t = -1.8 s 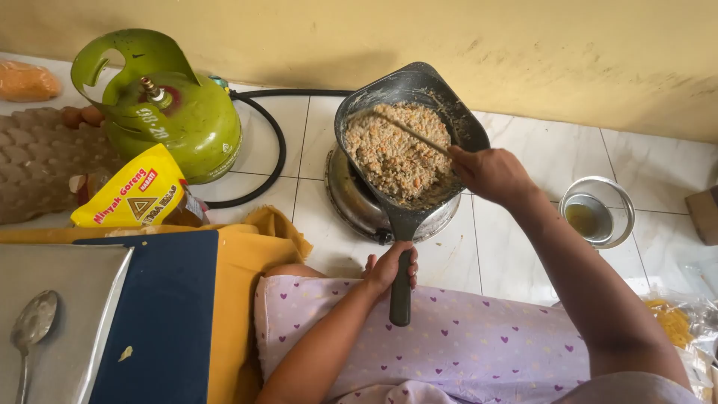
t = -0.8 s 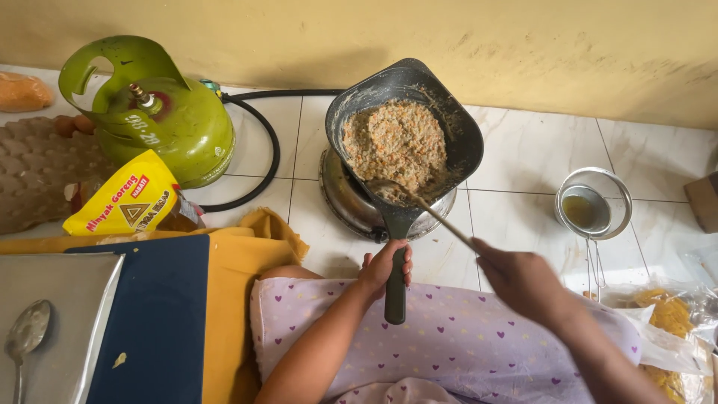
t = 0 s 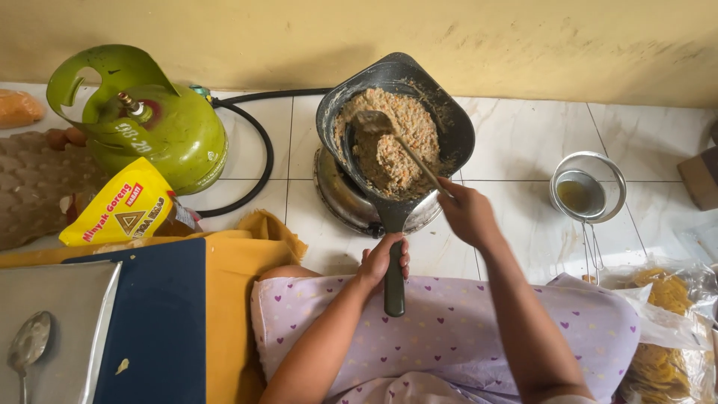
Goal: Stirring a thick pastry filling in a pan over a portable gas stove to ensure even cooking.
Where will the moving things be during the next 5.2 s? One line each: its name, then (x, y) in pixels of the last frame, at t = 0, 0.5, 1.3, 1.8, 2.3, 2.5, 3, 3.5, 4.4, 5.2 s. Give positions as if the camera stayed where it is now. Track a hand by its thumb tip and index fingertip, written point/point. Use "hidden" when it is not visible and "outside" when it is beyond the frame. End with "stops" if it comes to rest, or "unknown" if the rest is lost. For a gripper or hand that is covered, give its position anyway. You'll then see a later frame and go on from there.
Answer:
long-handled stirring spoon: (411, 154) (449, 207) (414, 156) (475, 196) (401, 176) (398, 163) (453, 161) (411, 163) (432, 194) (441, 148)
right hand: (441, 195)/(438, 180) (503, 253)/(484, 227) (446, 203)/(443, 191) (537, 233)/(519, 213) (429, 216)/(431, 204) (429, 204)/(425, 194) (479, 204)/(476, 191) (434, 210)/(430, 192) (476, 240)/(458, 220) (464, 191)/(456, 181)

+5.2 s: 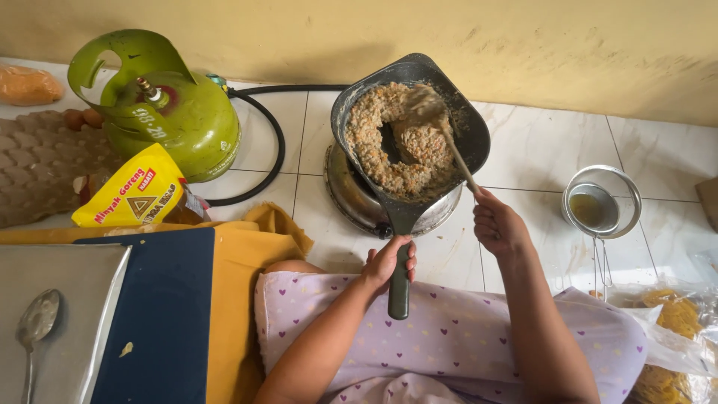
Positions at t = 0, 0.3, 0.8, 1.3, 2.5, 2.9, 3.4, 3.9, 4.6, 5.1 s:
long-handled stirring spoon: (455, 151) (485, 168) (440, 151) (472, 187) (426, 171) (469, 190) (475, 167) (438, 149) (469, 200) (449, 211)
right hand: (476, 197)/(469, 186) (512, 219)/(504, 204) (455, 186)/(454, 178) (526, 233)/(513, 207) (438, 201)/(437, 187) (524, 228)/(512, 207) (502, 216)/(505, 203) (454, 174)/(454, 171) (530, 251)/(519, 221) (492, 257)/(483, 238)

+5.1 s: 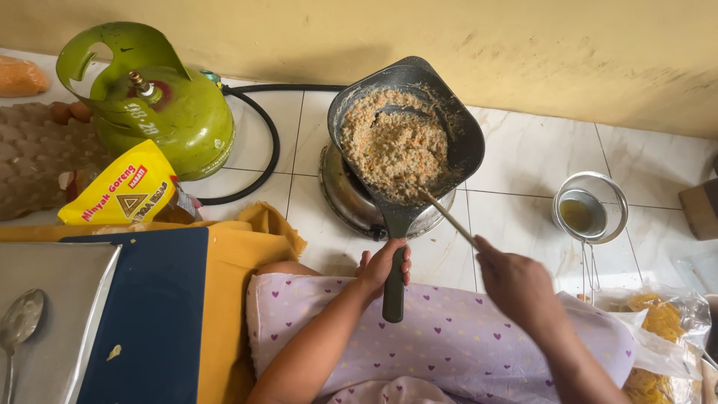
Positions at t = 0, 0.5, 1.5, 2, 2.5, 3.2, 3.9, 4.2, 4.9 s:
long-handled stirring spoon: (444, 213) (410, 167) (499, 188) (455, 154) (465, 164) (447, 170) (468, 139) (442, 130) (469, 167)
right hand: (486, 260)/(477, 241) (427, 201)/(424, 185) (549, 231)/(536, 206) (484, 192)/(476, 174) (499, 206)/(500, 189) (486, 192)/(489, 196) (490, 167)/(496, 176) (470, 149)/(474, 153) (517, 211)/(514, 191)

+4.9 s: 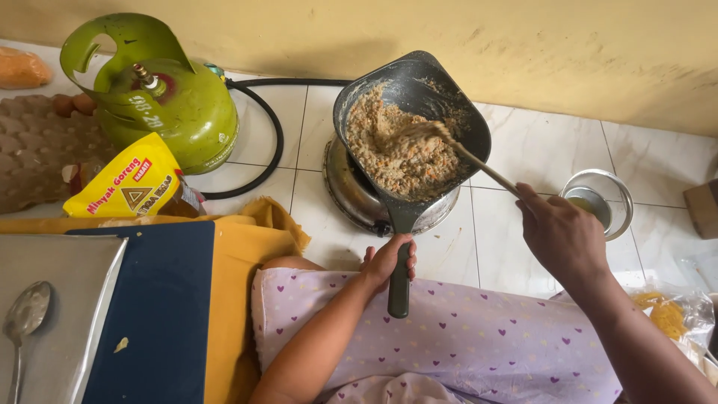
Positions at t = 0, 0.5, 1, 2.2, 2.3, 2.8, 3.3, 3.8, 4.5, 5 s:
long-handled stirring spoon: (476, 162) (460, 113) (425, 130) (433, 200) (424, 191) (426, 150) (496, 186) (463, 152) (484, 157) (439, 142)
right hand: (523, 205)/(521, 186) (492, 137)/(494, 142) (474, 158)/(466, 148) (461, 247)/(454, 225) (447, 236)/(443, 214) (461, 184)/(455, 168) (555, 223)/(535, 198) (490, 193)/(482, 171) (526, 214)/(512, 183) (457, 181)/(454, 162)

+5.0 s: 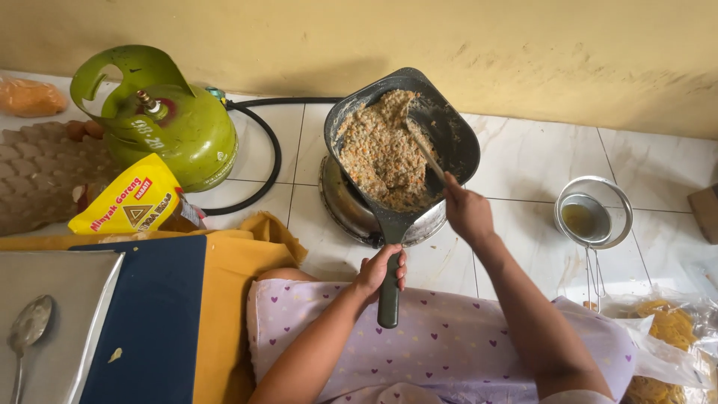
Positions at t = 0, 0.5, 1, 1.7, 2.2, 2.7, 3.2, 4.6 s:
long-handled stirring spoon: (427, 156) (437, 211) (469, 220) (464, 228) (408, 187) (456, 184) (403, 187) (415, 187)
left hand: (404, 245)/(405, 264) (397, 250)/(398, 264) (386, 267)/(382, 268) (398, 248)/(401, 253) (400, 249)/(403, 258) (396, 251)/(392, 260) (399, 252)/(397, 261) (398, 250)/(399, 261)
right hand: (447, 193)/(443, 175) (474, 249)/(461, 230) (517, 256)/(501, 238) (510, 256)/(501, 254) (430, 221)/(429, 207) (513, 218)/(501, 207) (429, 221)/(420, 209) (436, 217)/(431, 204)

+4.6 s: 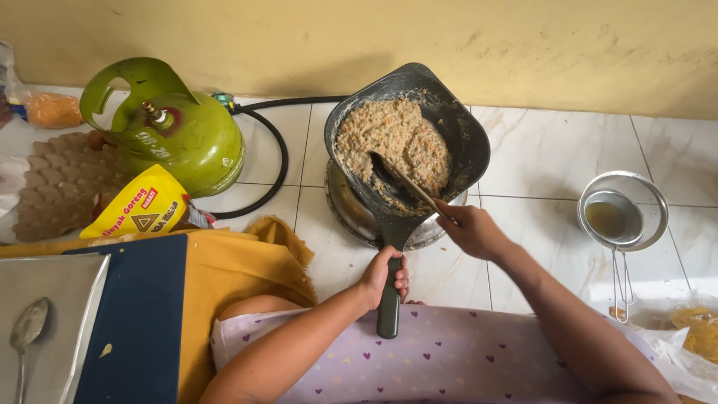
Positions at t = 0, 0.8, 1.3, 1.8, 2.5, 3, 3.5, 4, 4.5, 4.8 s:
long-handled stirring spoon: (417, 190) (481, 179) (430, 175) (471, 198) (424, 198) (427, 210) (438, 186) (468, 158) (437, 153) (437, 176)
right hand: (440, 221)/(435, 206) (525, 217)/(513, 198) (439, 207)/(439, 193) (530, 233)/(517, 216) (456, 237)/(452, 225) (443, 235)/(435, 235) (473, 205)/(482, 220) (503, 183)/(512, 204) (463, 179)/(470, 196) (477, 205)/(487, 220)

